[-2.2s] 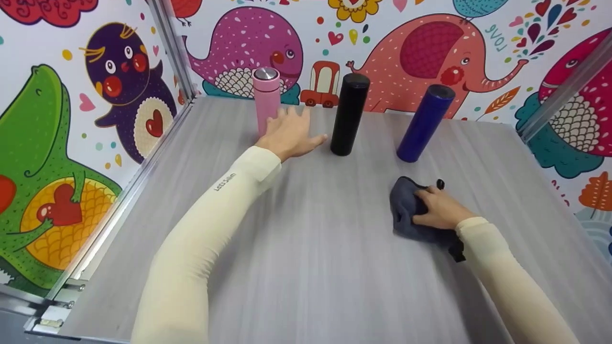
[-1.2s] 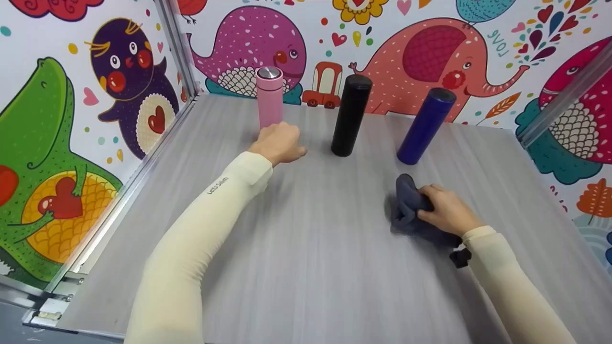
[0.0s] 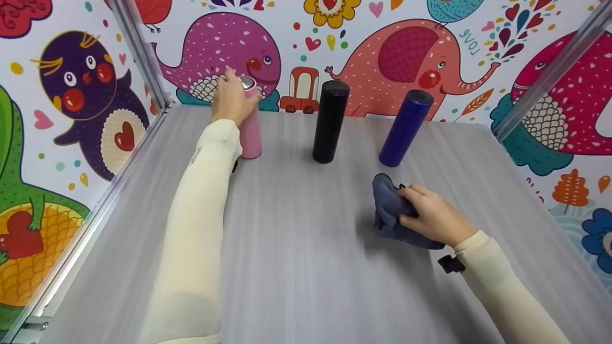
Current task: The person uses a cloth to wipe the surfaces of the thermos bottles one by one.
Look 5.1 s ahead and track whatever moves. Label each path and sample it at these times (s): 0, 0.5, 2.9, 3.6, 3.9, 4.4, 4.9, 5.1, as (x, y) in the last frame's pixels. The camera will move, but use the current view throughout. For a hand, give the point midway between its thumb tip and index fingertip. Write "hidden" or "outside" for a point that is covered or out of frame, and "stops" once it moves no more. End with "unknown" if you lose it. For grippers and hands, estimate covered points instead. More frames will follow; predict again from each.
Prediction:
pink thermos bottle: (249, 121) (268, 130) (328, 179) (324, 179) (326, 178) (326, 176) stops
dark blue-gray cloth: (394, 213) (390, 208) (351, 166) (342, 194) (343, 192) (349, 166) (354, 152) (354, 155)
left hand: (246, 86) (273, 97) (339, 149) (336, 148) (335, 149) (328, 146) (332, 144) (336, 144)
right hand: (398, 211) (395, 207) (347, 166) (341, 190) (341, 187) (348, 163) (353, 149) (352, 152)

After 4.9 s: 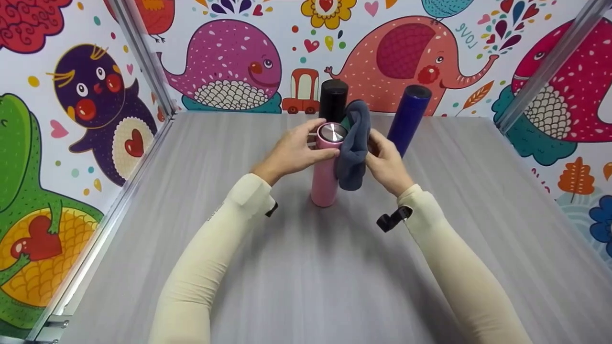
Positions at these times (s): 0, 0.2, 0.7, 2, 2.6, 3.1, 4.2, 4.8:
dark blue-gray cloth: (354, 147) (354, 150) (350, 173) (353, 159) (353, 158) (346, 185) (354, 153) (353, 160)
right hand: (353, 144) (352, 148) (346, 171) (350, 156) (352, 153) (344, 180) (351, 147) (351, 157)

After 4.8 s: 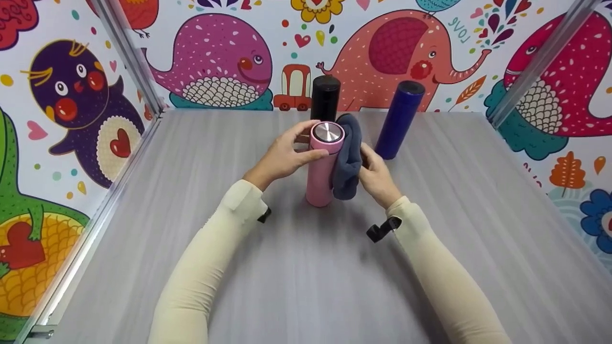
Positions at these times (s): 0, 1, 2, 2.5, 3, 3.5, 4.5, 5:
dark blue-gray cloth: (346, 159) (344, 181) (348, 145) (325, 140) (331, 135) (341, 146) (342, 140) (347, 149)
right hand: (344, 155) (341, 174) (353, 139) (330, 145) (328, 134) (340, 148) (344, 134) (354, 139)

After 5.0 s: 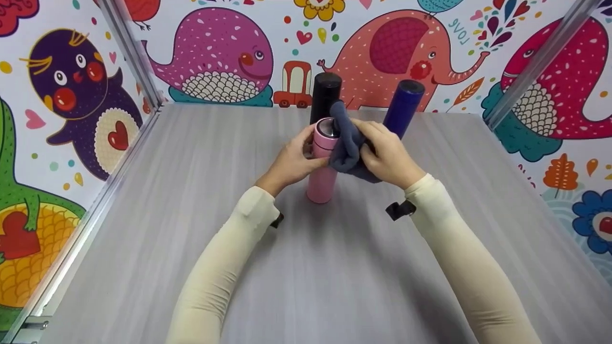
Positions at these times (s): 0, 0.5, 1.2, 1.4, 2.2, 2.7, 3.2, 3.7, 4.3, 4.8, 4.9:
pink thermos bottle: (323, 163) (318, 144) (299, 119) (298, 120) (288, 115) (291, 117) (293, 122) (289, 119) (293, 124) stops
dark blue-gray cloth: (348, 145) (370, 131) (380, 126) (377, 127) (360, 152) (365, 144) (368, 133) (359, 157) (366, 138) (364, 147) (364, 148)
left hand: (329, 145) (307, 128) (260, 112) (260, 114) (251, 115) (252, 116) (254, 120) (250, 119) (254, 120) stops
right hand: (355, 135) (378, 124) (386, 120) (382, 121) (363, 146) (369, 140) (369, 130) (364, 152) (370, 136) (364, 139) (364, 142)

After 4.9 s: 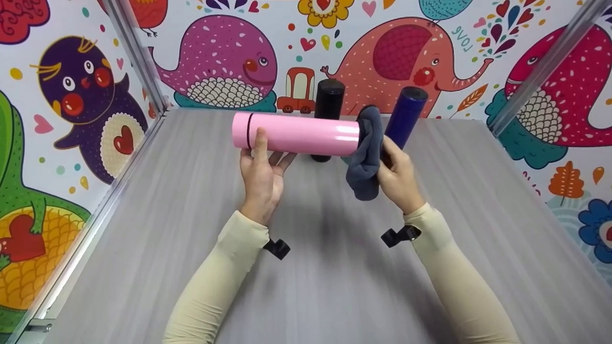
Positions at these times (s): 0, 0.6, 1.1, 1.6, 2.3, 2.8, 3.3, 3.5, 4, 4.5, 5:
pink thermos bottle: (295, 134) (280, 124) (246, 85) (237, 94) (236, 118) stops
dark blue-gray cloth: (366, 155) (368, 180) (381, 187) (380, 193) (379, 197) (380, 200) (382, 199) (381, 202) stops
left hand: (257, 131) (238, 121) (221, 75) (229, 74) (228, 96) (227, 98) (246, 119) (261, 151) (270, 179) (300, 107) (321, 75)
right hand: (366, 148) (371, 173) (385, 181) (385, 187) (383, 191) (384, 195) stops

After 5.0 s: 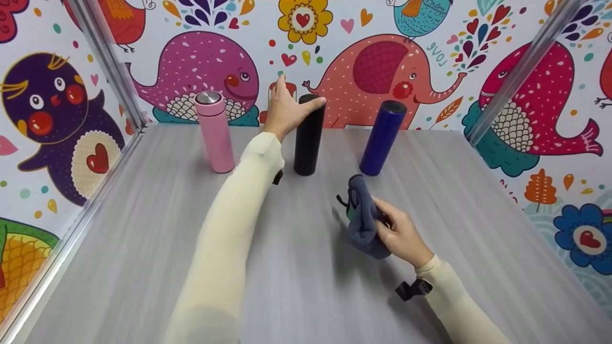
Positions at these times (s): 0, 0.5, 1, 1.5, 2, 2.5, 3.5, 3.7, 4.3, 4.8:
black thermos bottle: (309, 136) (309, 136) (314, 158) (313, 174) (310, 176) (309, 176) (306, 176) stops
dark blue-gray cloth: (363, 218) (367, 214) (375, 202) (360, 148) (341, 144) (334, 153) (323, 192) (323, 188) (328, 149) (328, 158)
left hand: (302, 90) (317, 111) (322, 130) (324, 147) (320, 149) (318, 149) (313, 149) (308, 147) stops
right hand: (367, 213) (372, 209) (378, 195) (364, 144) (341, 135) (333, 145) (323, 186) (322, 179) (327, 142) (324, 150)

